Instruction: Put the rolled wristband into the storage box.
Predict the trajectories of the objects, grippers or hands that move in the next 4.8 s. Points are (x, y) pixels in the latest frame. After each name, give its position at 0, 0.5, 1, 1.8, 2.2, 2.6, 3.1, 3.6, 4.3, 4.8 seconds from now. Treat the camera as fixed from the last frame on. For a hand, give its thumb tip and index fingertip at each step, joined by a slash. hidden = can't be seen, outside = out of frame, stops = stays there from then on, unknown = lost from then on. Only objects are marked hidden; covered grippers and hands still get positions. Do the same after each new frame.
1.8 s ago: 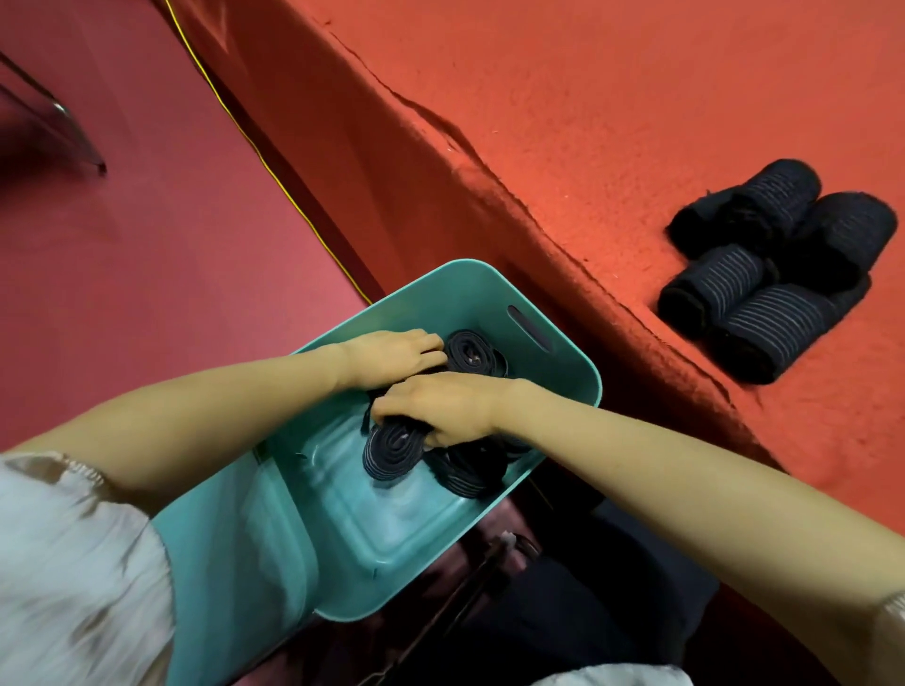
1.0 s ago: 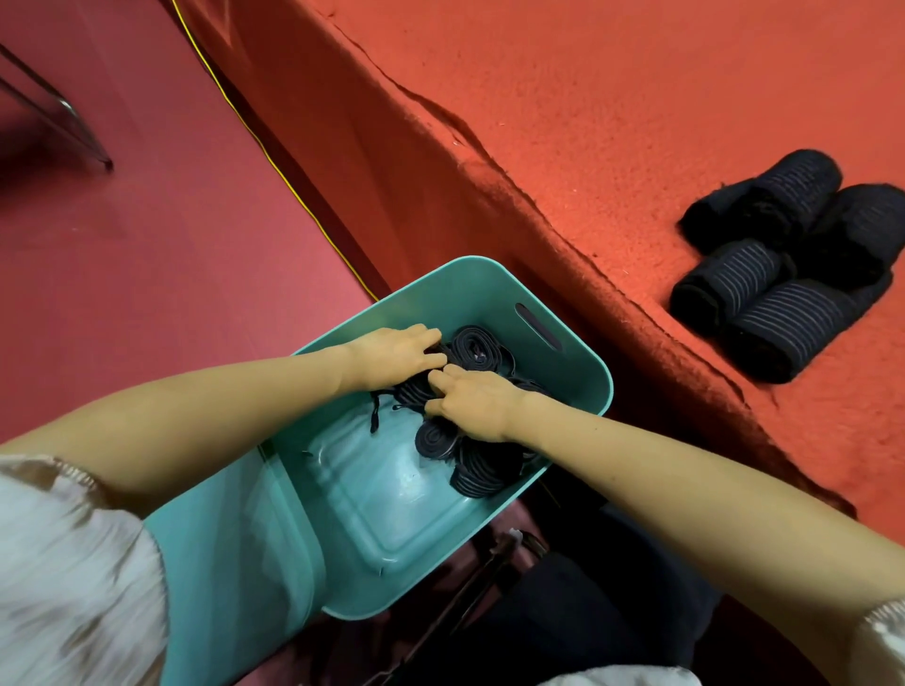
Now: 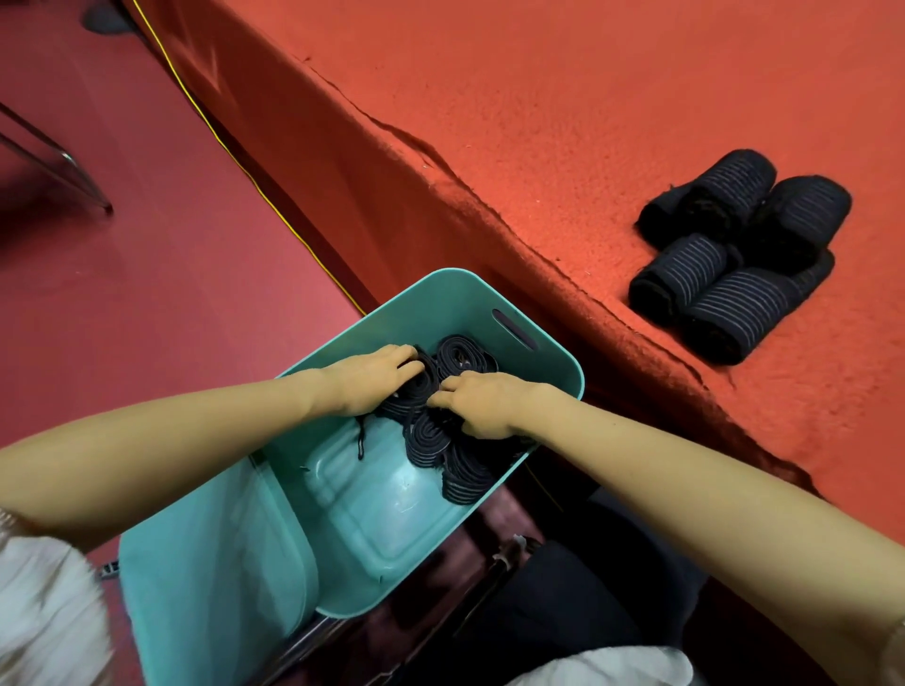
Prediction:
rolled black striped wristband: (677, 276) (677, 276) (677, 276) (681, 310) (540, 337) (373, 411) (382, 418) (375, 415) (371, 408) (375, 404)
rolled black striped wristband: (734, 315) (734, 315) (734, 315) (740, 332) (609, 354) (422, 438) (404, 489) (390, 463) (384, 445) (390, 446)
left hand: (384, 380)/(418, 362) (512, 313)/(524, 300) (696, 261)/(657, 238) (680, 350)/(697, 290) (533, 376)/(573, 313) (358, 428)/(386, 395) (385, 391)/(400, 383) (368, 395)/(389, 381) (356, 405)/(371, 389) (363, 405)/(383, 380)
right hand: (464, 417)/(429, 394) (652, 339)/(629, 302) (794, 311)/(804, 291) (734, 360)/(785, 268) (608, 394)/(598, 331) (435, 452)/(425, 406) (417, 487)/(391, 449) (392, 441)/(356, 427) (393, 454)/(393, 408) (429, 419)/(417, 384)

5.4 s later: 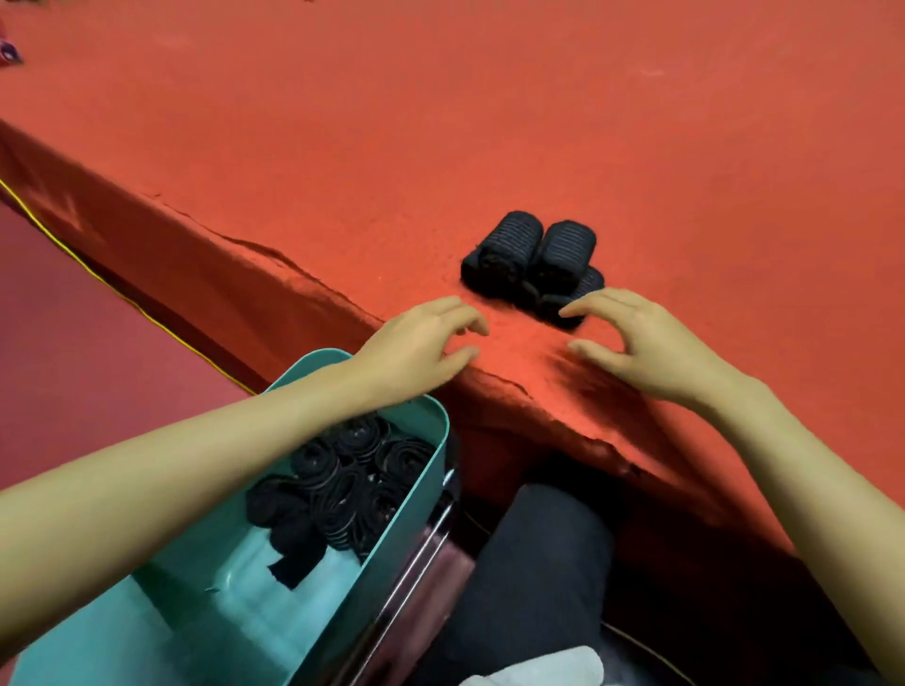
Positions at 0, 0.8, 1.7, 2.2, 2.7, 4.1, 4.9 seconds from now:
rolled black striped wristband: (509, 246) (519, 244) (340, 427) (272, 549) (292, 556) (246, 552) (255, 535)
rolled black striped wristband: (563, 255) (565, 252) (397, 423) (310, 551) (337, 573) (348, 577) (350, 578)
left hand: (474, 346)/(482, 330) (528, 248)/(513, 222) (344, 458)/(354, 396) (266, 571)/(287, 516) (289, 560)/(313, 515) (233, 535)/(271, 509) (234, 542)/(257, 487)
right hand: (573, 348)/(565, 318) (565, 253)/(592, 219) (408, 438)/(360, 391) (316, 551)/(296, 509) (342, 571)/(314, 544) (326, 563)/(298, 547) (319, 526)/(303, 511)

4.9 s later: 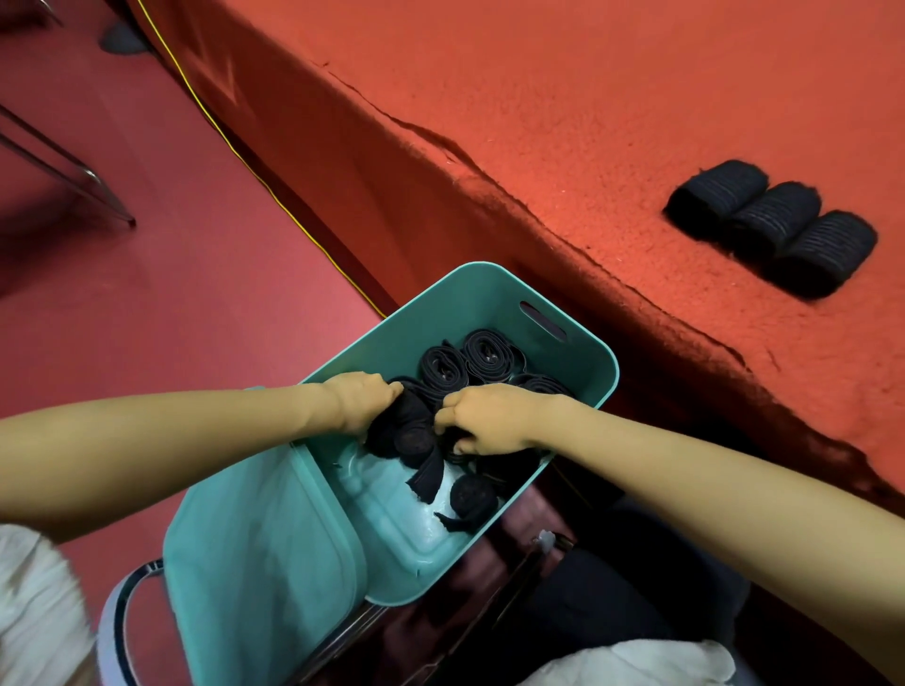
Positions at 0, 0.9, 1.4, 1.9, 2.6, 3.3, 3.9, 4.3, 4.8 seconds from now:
rolled black striped wristband: (715, 198) (715, 198) (715, 198) (719, 199) (745, 259) (390, 449) (373, 448) (371, 458) (367, 459)
rolled black striped wristband: (824, 253) (824, 253) (824, 253) (804, 258) (827, 282) (445, 457) (418, 520) (423, 513) (427, 510)
left hand: (365, 433)/(388, 388) (415, 404)/(431, 375) (698, 253)/(695, 222) (715, 195)/(707, 189) (729, 287)/(772, 224) (379, 472)/(402, 425) (358, 446)/(385, 419) (364, 462)/(393, 426) (369, 441)/(388, 420)
right hand: (451, 442)/(434, 422) (521, 391)/(507, 367) (818, 311)/(827, 267) (828, 240)/(850, 228) (810, 304)/(852, 251) (472, 457)/(433, 417) (433, 518)/(397, 485) (433, 520)/(405, 479) (440, 517)/(414, 472)

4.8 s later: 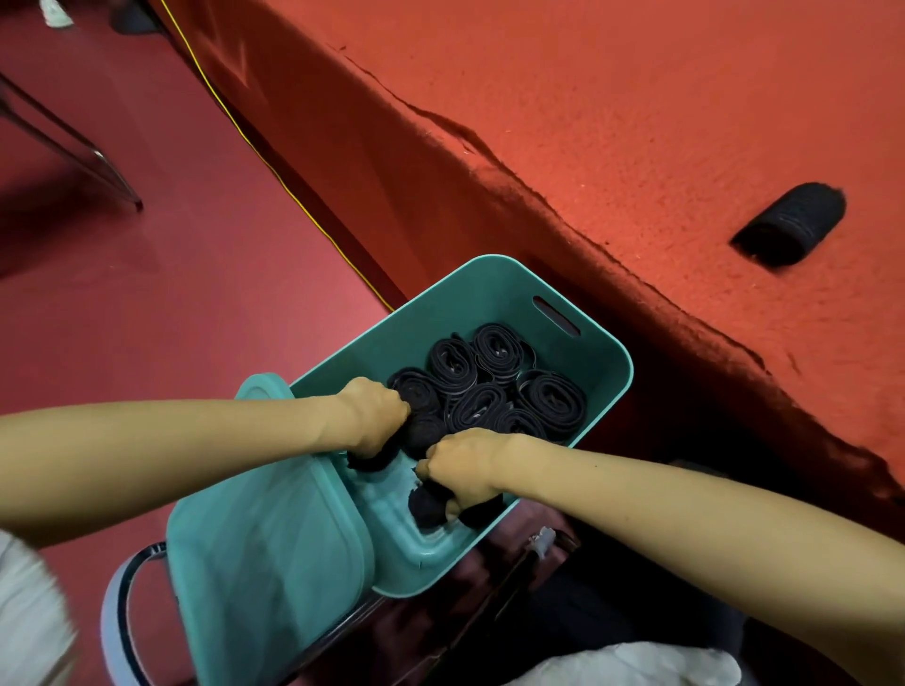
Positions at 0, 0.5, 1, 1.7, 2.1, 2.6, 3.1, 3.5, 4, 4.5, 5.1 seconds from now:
rolled black striped wristband: (789, 225) (789, 225) (789, 225) (789, 225) (798, 224) (622, 292) (423, 400) (393, 444) (391, 442) (391, 473) (402, 470)
left hand: (376, 432)/(394, 411) (375, 468)/(367, 424) (459, 361)/(463, 335) (770, 217)/(746, 186) (780, 242)/(766, 200) (609, 328)/(626, 268) (427, 439)/(408, 387) (383, 446)/(385, 418) (363, 438)/(377, 422) (354, 421)/(373, 424) (365, 429)/(378, 412)
right hand: (444, 510)/(420, 464) (449, 463)/(431, 424) (541, 382)/(530, 346) (810, 244)/(850, 222) (813, 240)/(855, 199) (624, 330)/(637, 228) (430, 416)/(418, 367) (407, 458)/(400, 414) (413, 452)/(397, 412) (411, 479)/(383, 444) (413, 470)/(385, 437)

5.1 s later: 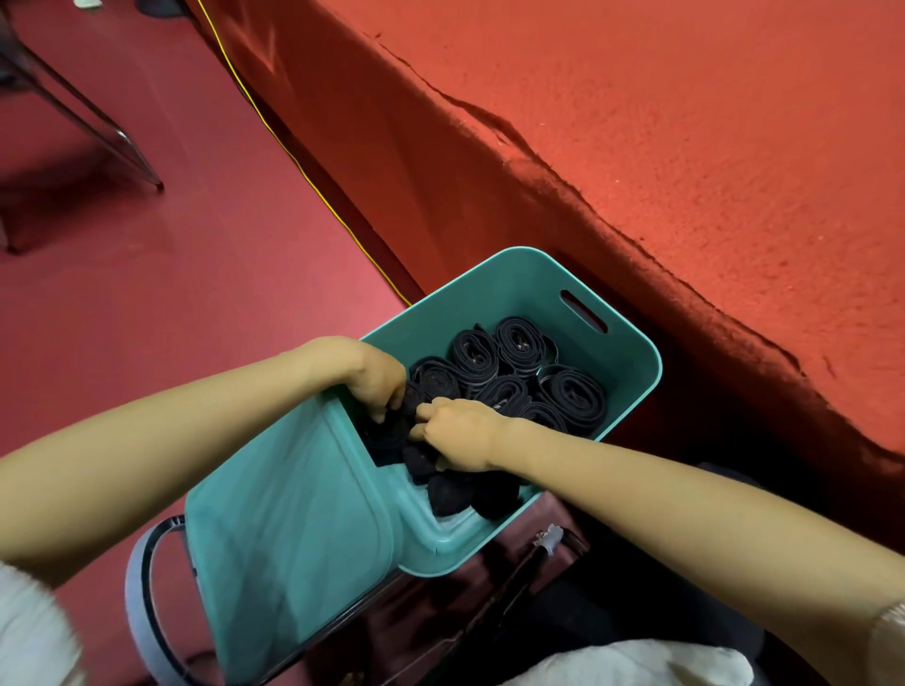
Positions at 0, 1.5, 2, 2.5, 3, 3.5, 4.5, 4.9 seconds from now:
teal plastic lid: (293, 509) (391, 447) (486, 392) (478, 401) (479, 393) (465, 408) (478, 389) (479, 390)
left hand: (387, 415)/(400, 400) (358, 343)/(343, 298) (393, 369)/(365, 319) (384, 358)/(366, 331) (346, 355)/(348, 336) (354, 327)/(359, 340) (341, 340)/(311, 379) (381, 347)/(357, 341)
right hand: (432, 458)/(406, 424) (487, 310)/(473, 282) (609, 277)/(597, 262) (589, 316)/(597, 290) (579, 302)/(599, 293) (567, 293)/(579, 280) (597, 295)/(606, 281) (595, 291)/(597, 276)

